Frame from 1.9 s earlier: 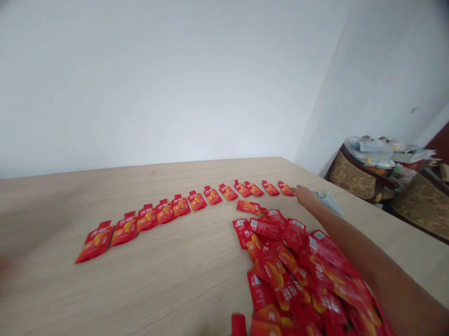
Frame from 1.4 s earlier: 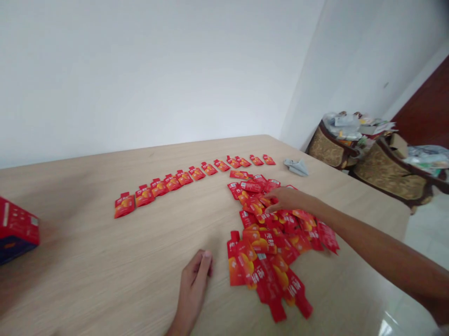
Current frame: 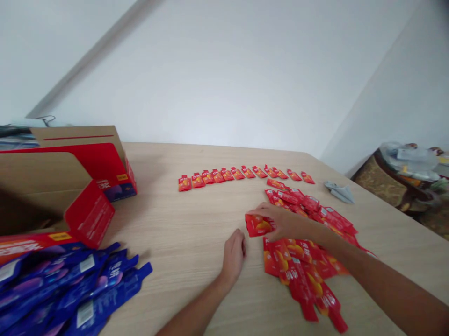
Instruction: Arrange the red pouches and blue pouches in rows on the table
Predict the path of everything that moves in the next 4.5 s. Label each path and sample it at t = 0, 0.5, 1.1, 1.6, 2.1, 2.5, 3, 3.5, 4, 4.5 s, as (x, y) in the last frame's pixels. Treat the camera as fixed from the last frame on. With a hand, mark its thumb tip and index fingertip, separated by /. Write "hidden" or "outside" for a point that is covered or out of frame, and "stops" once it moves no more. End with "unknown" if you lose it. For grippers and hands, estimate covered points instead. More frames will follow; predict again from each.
red pouch: (258, 224) (200, 227) (183, 211) (180, 209) (183, 208) stops
red pouch: (280, 258) (280, 258) (280, 258) (280, 258) (280, 258) (277, 256) (273, 252) (234, 210) (216, 212) (202, 210)
left hand: (243, 232)/(247, 247) (268, 281)/(262, 288) (269, 274)/(261, 283) (271, 270)/(273, 278) (267, 269)/(261, 281) (266, 264)/(258, 278) (263, 265)/(257, 278) (267, 271)/(260, 283) (269, 275)/(263, 284) (272, 274)/(273, 281)
right hand: (269, 236)/(250, 212) (207, 223)/(190, 227) (181, 212)/(174, 216) (180, 217)/(174, 214) (252, 223)/(245, 214) (284, 267)/(285, 251) (274, 265)/(276, 250) (234, 211)/(233, 210) (211, 206)/(213, 209) (204, 229)/(197, 209)

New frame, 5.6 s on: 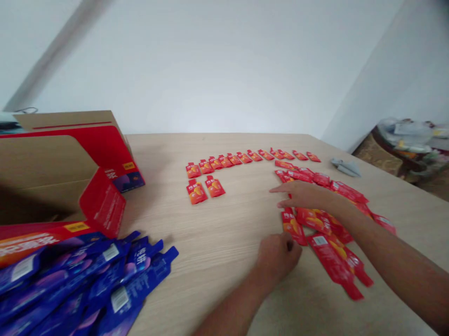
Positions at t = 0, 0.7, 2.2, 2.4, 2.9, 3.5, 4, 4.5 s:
red pouch: (333, 261) hidden (270, 202) (241, 192) (231, 187) (230, 185) stops
left hand: (295, 246)/(294, 253) (293, 236)/(286, 247) (293, 245)/(292, 253) (297, 244)/(294, 253) stops

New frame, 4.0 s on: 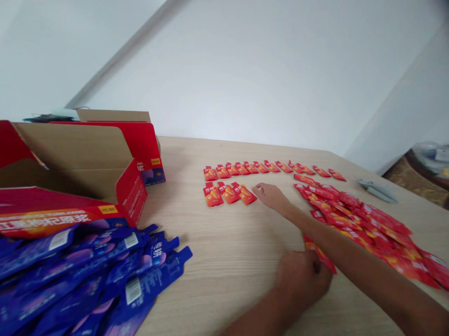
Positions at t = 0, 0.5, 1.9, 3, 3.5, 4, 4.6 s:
red pouch: (320, 254) (320, 254) (316, 246) (273, 193) (265, 194) (258, 187) (259, 186)
left hand: (325, 266)/(321, 277) (326, 267)/(323, 277) (313, 245)/(311, 263) (290, 233)/(300, 255) (293, 235)/(303, 256) (295, 235)/(304, 258) (298, 234)/(303, 254)
right hand: (252, 191)/(253, 187) (245, 200)/(243, 193) (315, 265)/(303, 226) (262, 186)/(263, 184) (269, 208)/(259, 190) (259, 199)/(253, 186) unknown

